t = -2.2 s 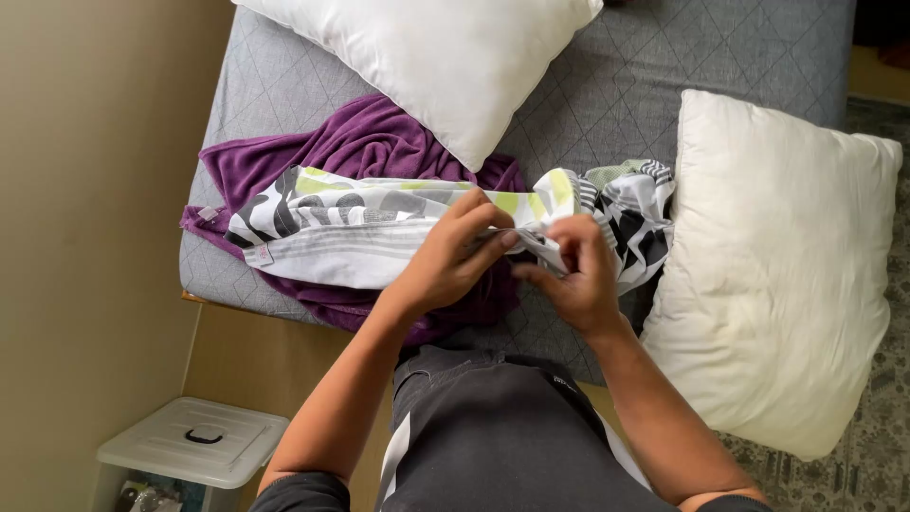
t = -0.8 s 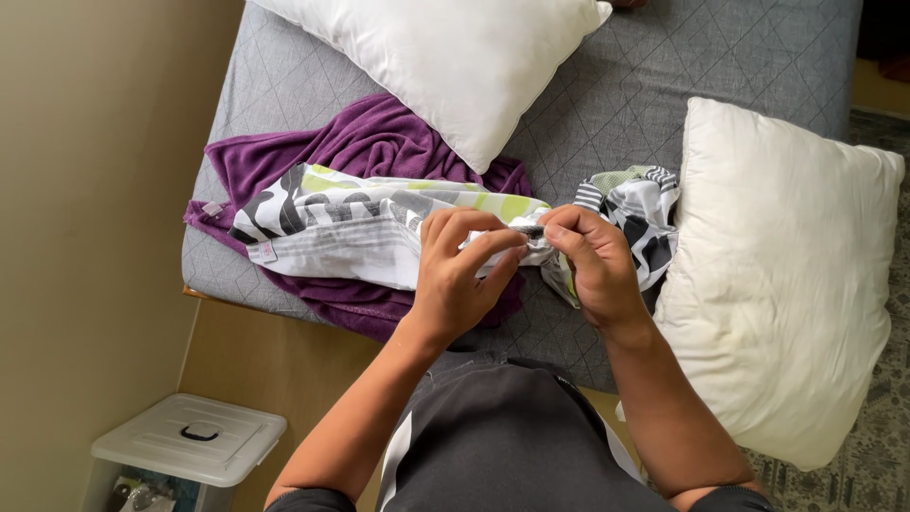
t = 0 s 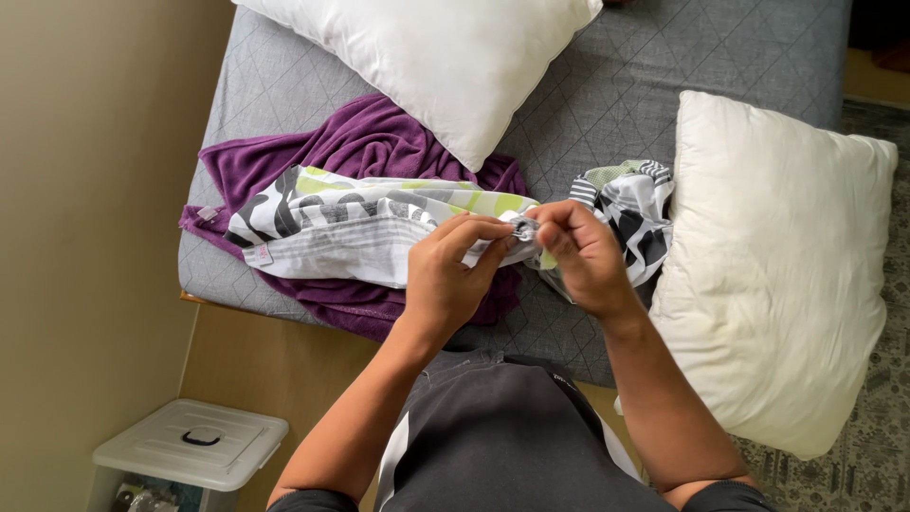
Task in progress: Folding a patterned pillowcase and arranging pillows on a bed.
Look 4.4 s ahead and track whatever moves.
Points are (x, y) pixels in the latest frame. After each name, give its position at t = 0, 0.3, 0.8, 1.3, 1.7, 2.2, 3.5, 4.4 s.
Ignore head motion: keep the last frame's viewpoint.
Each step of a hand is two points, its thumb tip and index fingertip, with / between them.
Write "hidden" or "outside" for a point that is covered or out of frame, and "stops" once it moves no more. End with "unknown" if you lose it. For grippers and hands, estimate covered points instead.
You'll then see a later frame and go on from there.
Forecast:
patterned pillowcase: (384, 228) (419, 228) (355, 230) (269, 250) (266, 267) (268, 256) (298, 263) (320, 279)
left hand: (508, 241)/(508, 229) (412, 197)/(411, 188) (161, 172)/(154, 163) (34, 244)/(26, 245) (71, 346)/(57, 351) (325, 290)/(296, 270) (351, 267)/(369, 286) (405, 297)/(423, 279)
right hand: (545, 222)/(531, 223) (497, 241)/(507, 230) (500, 268)/(511, 265) (451, 253)/(452, 226) (365, 256)/(373, 229) (352, 286)/(354, 272) (421, 256)/(428, 255) (443, 261)/(445, 261)

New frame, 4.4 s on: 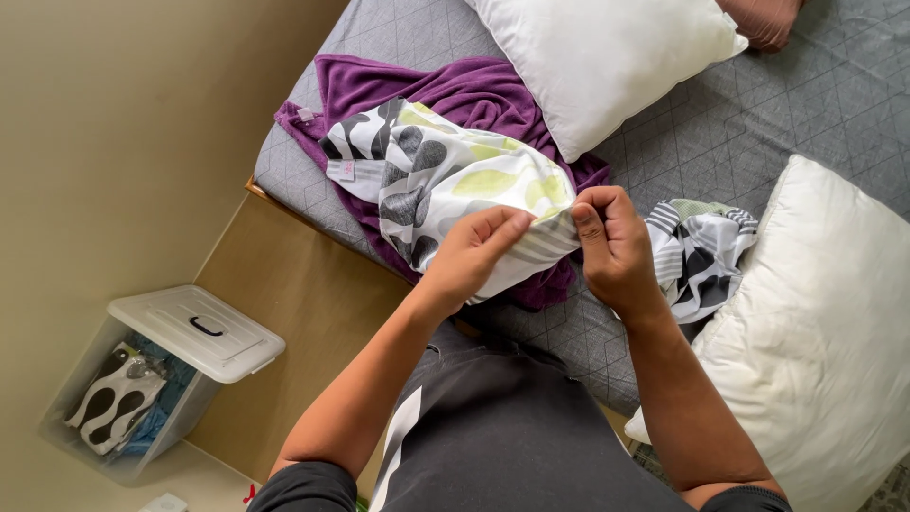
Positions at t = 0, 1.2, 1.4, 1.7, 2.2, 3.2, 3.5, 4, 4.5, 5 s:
patterned pillowcase: (452, 188) (452, 178) (449, 166) (451, 168) (457, 167) (529, 193) (586, 158) (596, 77) (485, 164) (526, 157)
patterned pillowcase: (697, 259) (697, 259) (697, 259) (697, 259) (697, 259) (697, 259) (697, 259) (697, 259) (697, 259) (717, 253)
left hand: (529, 231)/(541, 223) (543, 210)/(557, 211) (549, 203)/(552, 185) (560, 209)/(553, 168) (575, 216)/(571, 172) (510, 281)/(501, 268) (474, 119)/(478, 73) (452, 74)/(460, 39) (401, 281)/(392, 282) (675, 307)/(703, 250)
right hand: (580, 208)/(576, 211) (584, 198)/(574, 204) (604, 201)/(601, 187) (588, 206)/(580, 200) (589, 202)/(592, 198) (810, 162)/(806, 167) (904, 109)/(908, 120) (747, 214)/(755, 210) (632, 284)/(638, 280) (681, 292)/(680, 263)

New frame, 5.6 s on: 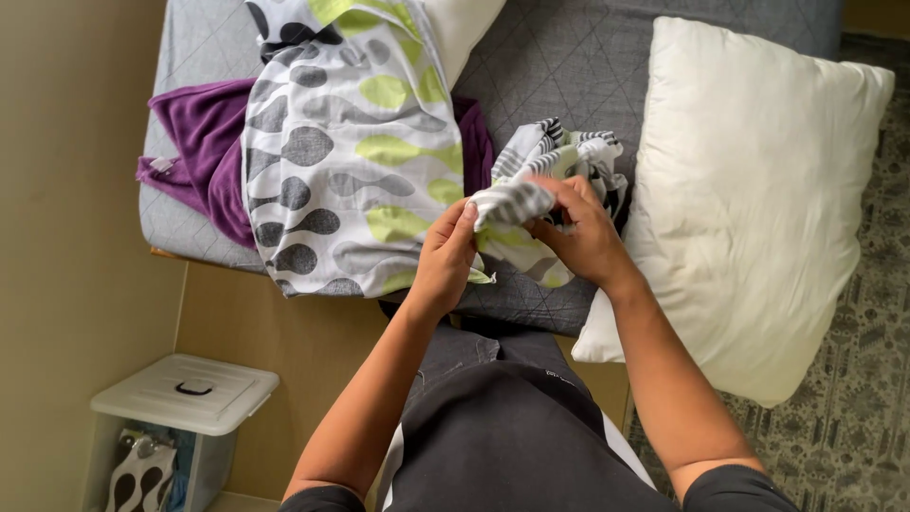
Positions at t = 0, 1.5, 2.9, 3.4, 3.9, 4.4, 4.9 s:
patterned pillowcase: (543, 188) (505, 224) (454, 244) (467, 224) (485, 223) (505, 220) (507, 218)
left hand: (465, 205)/(494, 196) (374, 189)/(458, 179) (225, 234)/(258, 220) (493, 261)/(456, 200) (501, 236)/(486, 210) (519, 244)/(505, 198) (517, 261)/(529, 226)
right hand: (528, 231)/(528, 182) (521, 313)/(521, 305) (537, 308)/(537, 287) (556, 211)/(532, 208) (560, 232)/(535, 232) (586, 251)/(558, 216) (592, 214)/(570, 206)

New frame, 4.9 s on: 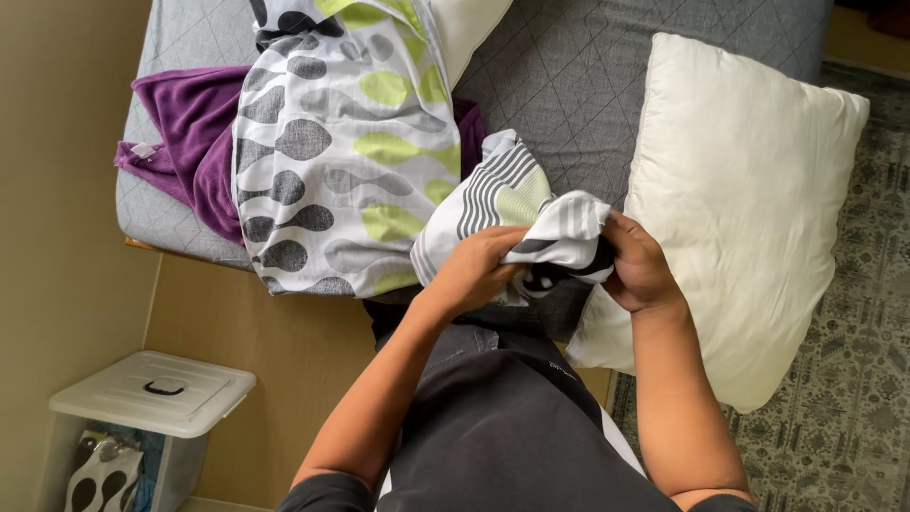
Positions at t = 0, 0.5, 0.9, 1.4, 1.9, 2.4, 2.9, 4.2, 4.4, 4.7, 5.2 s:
patterned pillowcase: (515, 220) (512, 234) (509, 226) (517, 228) (483, 215) (521, 232) (494, 216) (599, 298) (606, 291) (583, 227) (548, 275)
left hand: (525, 263)/(539, 229) (533, 248)/(541, 213) (501, 239)/(512, 214) (478, 204)/(498, 182) (560, 284)/(577, 234) (501, 234)/(510, 225) (413, 174)/(440, 188) (493, 208)/(472, 149) (508, 202)/(508, 186) (565, 306)/(592, 298) (477, 203)/(451, 166)
right hand: (599, 220)/(577, 211) (568, 238)/(558, 214) (603, 217)/(593, 201) (575, 214)/(561, 203) (582, 209)/(551, 209) (639, 205)/(625, 189) (607, 229)/(606, 216) (741, 385)/(726, 362) (718, 280)/(728, 262) (611, 244)/(574, 244) (627, 263)/(582, 230)

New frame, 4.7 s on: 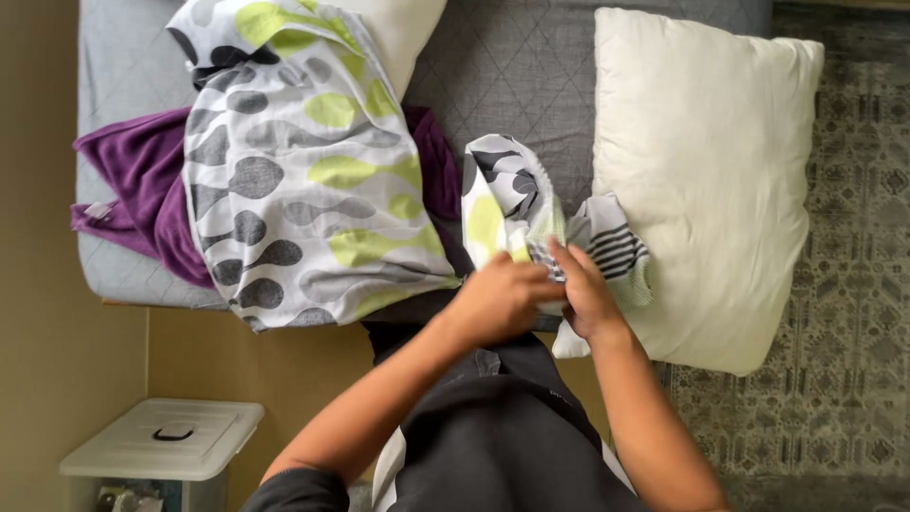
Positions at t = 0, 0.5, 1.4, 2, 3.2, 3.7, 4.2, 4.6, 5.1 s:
patterned pillowcase: (537, 228) (505, 286) (464, 285) (462, 293) (407, 242) (437, 176) (460, 189) (473, 213) (547, 262)
left hand: (532, 310)/(557, 299) (429, 219)/(398, 185) (407, 247)/(442, 246) (388, 258)/(406, 242) (279, 243)/(372, 188) (391, 219)/(363, 180) (388, 239)/(362, 214) (446, 242)/(406, 164) (499, 237)/(512, 214)
right hand: (567, 242)/(533, 245) (567, 276)/(523, 244) (516, 278)/(508, 258) (521, 271)/(516, 245) (561, 200)/(543, 206) (618, 139)/(636, 91) (624, 121)/(626, 116) (567, 242)/(580, 166) (628, 279)/(622, 229)

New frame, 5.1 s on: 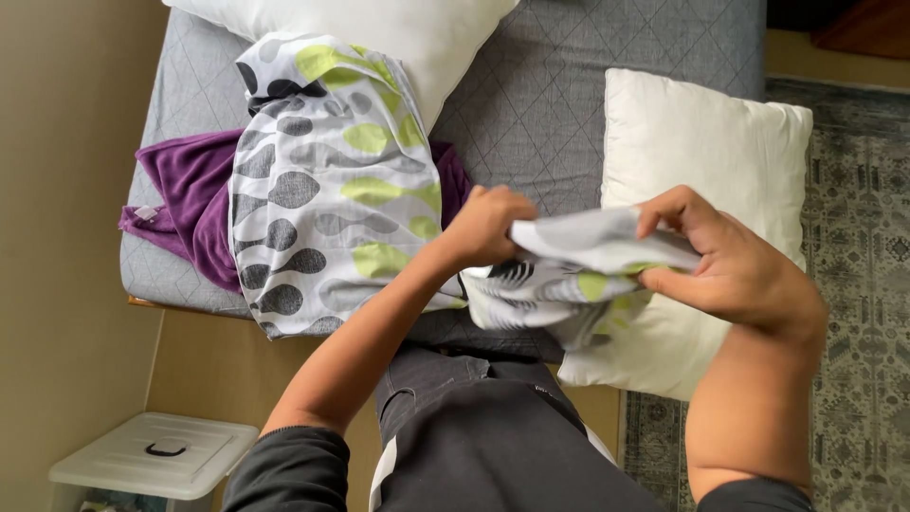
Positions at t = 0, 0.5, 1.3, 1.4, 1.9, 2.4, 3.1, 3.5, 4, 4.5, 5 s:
patterned pillowcase: (572, 273) (563, 234) (494, 236) (514, 233) (548, 217) (556, 197) (518, 139) (504, 147) (470, 222) (471, 224) (486, 220)
left hand: (526, 254)/(539, 235) (441, 273)/(443, 224) (339, 200)/(317, 180) (401, 217)/(377, 203) (417, 204)/(393, 179) (393, 205)/(430, 197) (338, 137)/(327, 119) (358, 173)/(363, 170) (359, 308)/(362, 319) (425, 232)/(405, 192) (498, 275)/(502, 233)
right hand: (647, 282)/(643, 236) (733, 163)/(724, 161) (658, 220)/(652, 191) (672, 200)/(673, 164) (689, 175)/(689, 140) (722, 151)/(732, 122) (701, 122)/(725, 100) (637, 196)/(657, 151) (577, 265)/(577, 253) (503, 226)/(503, 203) (557, 236)/(579, 249)

